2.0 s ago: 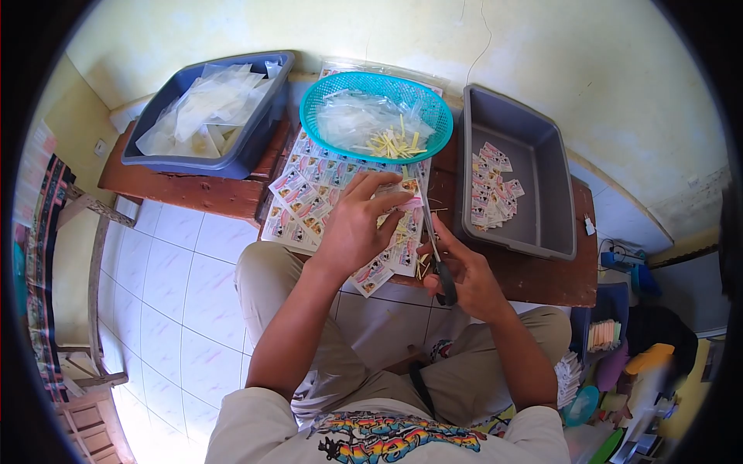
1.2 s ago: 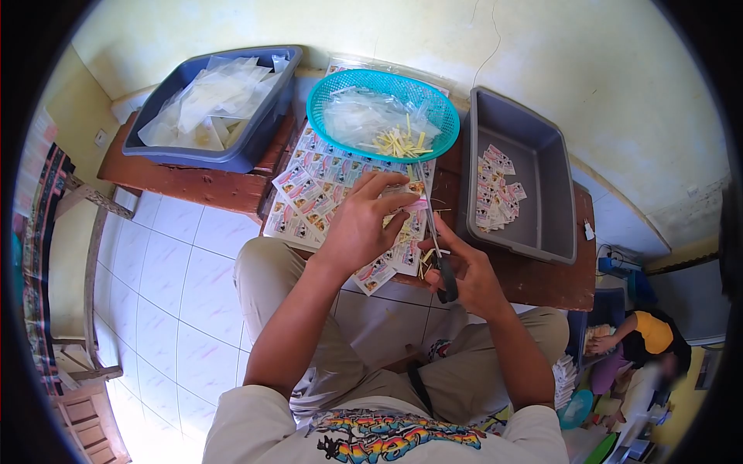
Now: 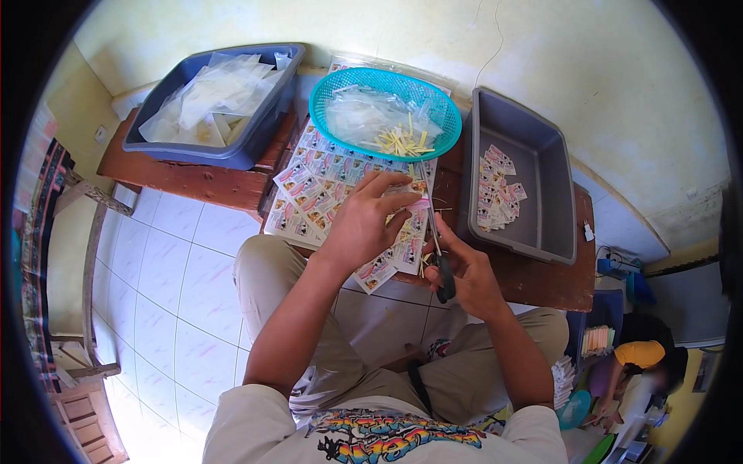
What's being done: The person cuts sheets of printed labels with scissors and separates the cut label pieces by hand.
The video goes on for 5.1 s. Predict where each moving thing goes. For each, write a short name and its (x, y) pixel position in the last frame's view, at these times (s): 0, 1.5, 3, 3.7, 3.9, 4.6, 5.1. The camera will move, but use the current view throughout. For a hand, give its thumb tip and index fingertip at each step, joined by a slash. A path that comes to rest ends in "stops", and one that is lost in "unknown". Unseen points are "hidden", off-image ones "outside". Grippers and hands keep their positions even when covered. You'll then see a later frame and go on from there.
black-handled scissors: (437, 244) (433, 241) (408, 243) (414, 249) stops
small stack of printed labels: (419, 202) (412, 200) (392, 213) (414, 220) (415, 225) (409, 198) (415, 185)
left hand: (404, 214)/(417, 196) (399, 214)/(409, 197) (379, 220)/(391, 203) (384, 227)/(406, 216) (392, 232)/(418, 224) (392, 216)/(407, 200) (391, 199)/(394, 178)
right hand: (424, 273)/(435, 216) (421, 268)/(431, 217) (403, 270)/(401, 231) (426, 228)/(427, 206) (425, 224)/(427, 209) (422, 210)/(423, 206) (431, 200)/(431, 198)

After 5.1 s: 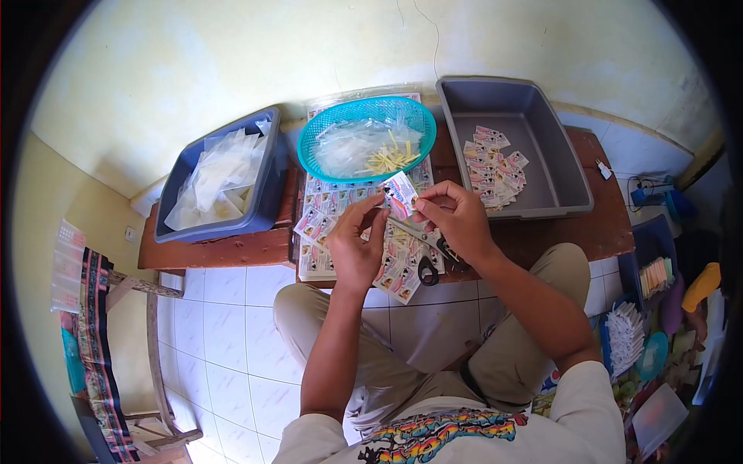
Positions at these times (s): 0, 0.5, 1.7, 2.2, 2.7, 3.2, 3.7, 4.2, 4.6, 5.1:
small stack of printed labels: (401, 195) (399, 202) (387, 204) (382, 203) (380, 198) (384, 194) stops
right hand: (419, 203)/(420, 200) (414, 215)/(415, 212) (428, 268)/(425, 232) (439, 267)/(429, 226) (424, 280)/(420, 213) (422, 280)/(418, 216) stops

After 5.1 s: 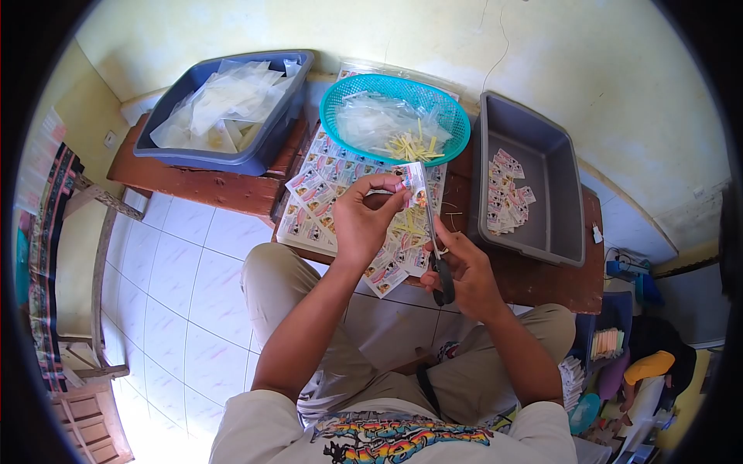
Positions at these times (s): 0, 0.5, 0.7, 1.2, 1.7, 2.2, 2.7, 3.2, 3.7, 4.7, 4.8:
black-handled scissors: (434, 244) (434, 243) (435, 243) (436, 244) (438, 241) (437, 242) (438, 241) (436, 234) (424, 245) (422, 253) (429, 256)
small stack of printed labels: (412, 184) (412, 184) (412, 184) (412, 186) (415, 190) (413, 190) (412, 190) (411, 190) (405, 194) (430, 207) (436, 210)
right hand: (421, 279)/(433, 216) (420, 281)/(432, 217) (419, 281)/(432, 217) (420, 282)/(432, 218) (420, 279)/(435, 214) (419, 278)/(433, 215) (418, 278)/(433, 215) (418, 270)/(435, 212) (419, 266)/(420, 223) (432, 262)/(433, 228) (445, 249)/(445, 222)

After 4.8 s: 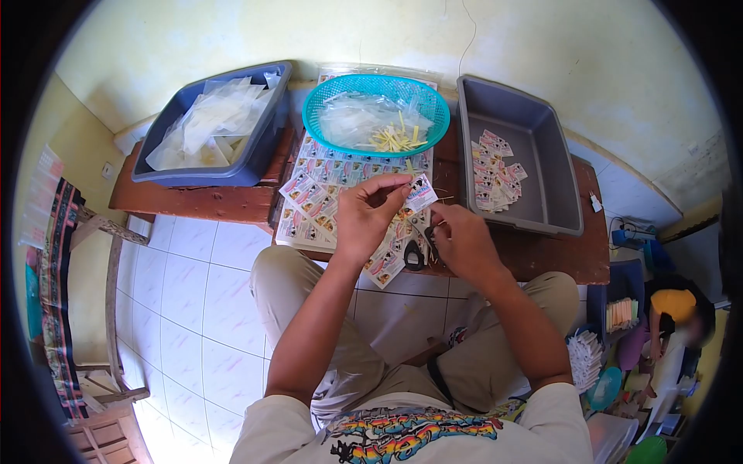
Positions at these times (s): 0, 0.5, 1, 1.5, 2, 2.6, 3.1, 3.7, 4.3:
small stack of printed labels: (419, 193) (490, 182) (517, 163) (517, 162) (516, 166) (512, 172) (512, 172) hidden hidden
left hand: (406, 191)/(407, 178) (482, 180)/(484, 164) (508, 165)/(501, 150) (506, 174)/(509, 145) (502, 178)/(507, 153) (498, 181)/(503, 155) (498, 179)/(501, 157) (458, 162)/(457, 150) (354, 214)/(345, 196)
right hand: (436, 231)/(433, 205) (498, 186)/(495, 165) (527, 172)/(524, 158) (527, 169)/(524, 157) (524, 171)/(522, 157) (521, 177)/(521, 162) (520, 176)/(521, 162) (496, 167)/(494, 144) (384, 212)/(380, 189)

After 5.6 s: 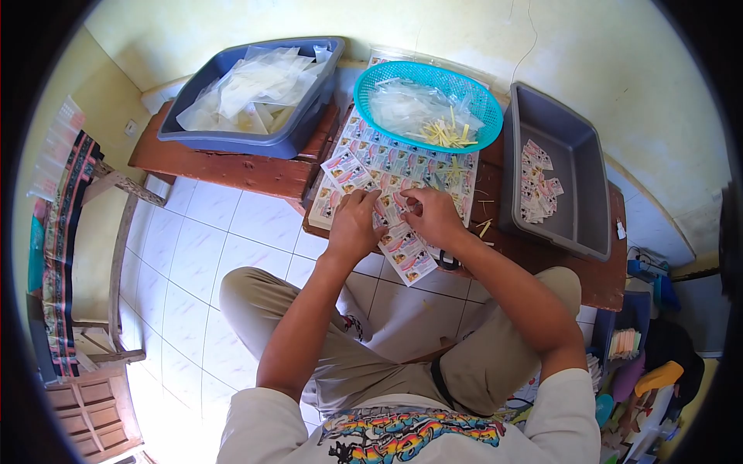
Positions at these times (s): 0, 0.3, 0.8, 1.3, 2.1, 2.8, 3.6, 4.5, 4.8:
black-handled scissors: (446, 255) (446, 255) (446, 255) (446, 255) (446, 255) (448, 244) (463, 243) (461, 237) (460, 238)
strip of printed labels: (389, 211) (389, 210) (390, 212) (410, 213) (424, 206) (421, 199) (406, 178) (436, 190) (435, 192)
left hand: (381, 232)/(377, 192) (382, 231)/(377, 192) (387, 233)/(384, 194) (408, 236)/(410, 191) (418, 229)/(421, 185) (419, 220)/(418, 179) (408, 199)/(399, 162) (431, 210)/(428, 168) (433, 212)/(429, 169)
right hand: (405, 217)/(404, 195) (405, 214)/(402, 195) (401, 212)/(404, 195) (439, 209)/(439, 196) (466, 207)/(459, 197) (453, 253)/(459, 214) (462, 281)/(469, 230) (457, 268)/(458, 218) (456, 267)/(456, 217)

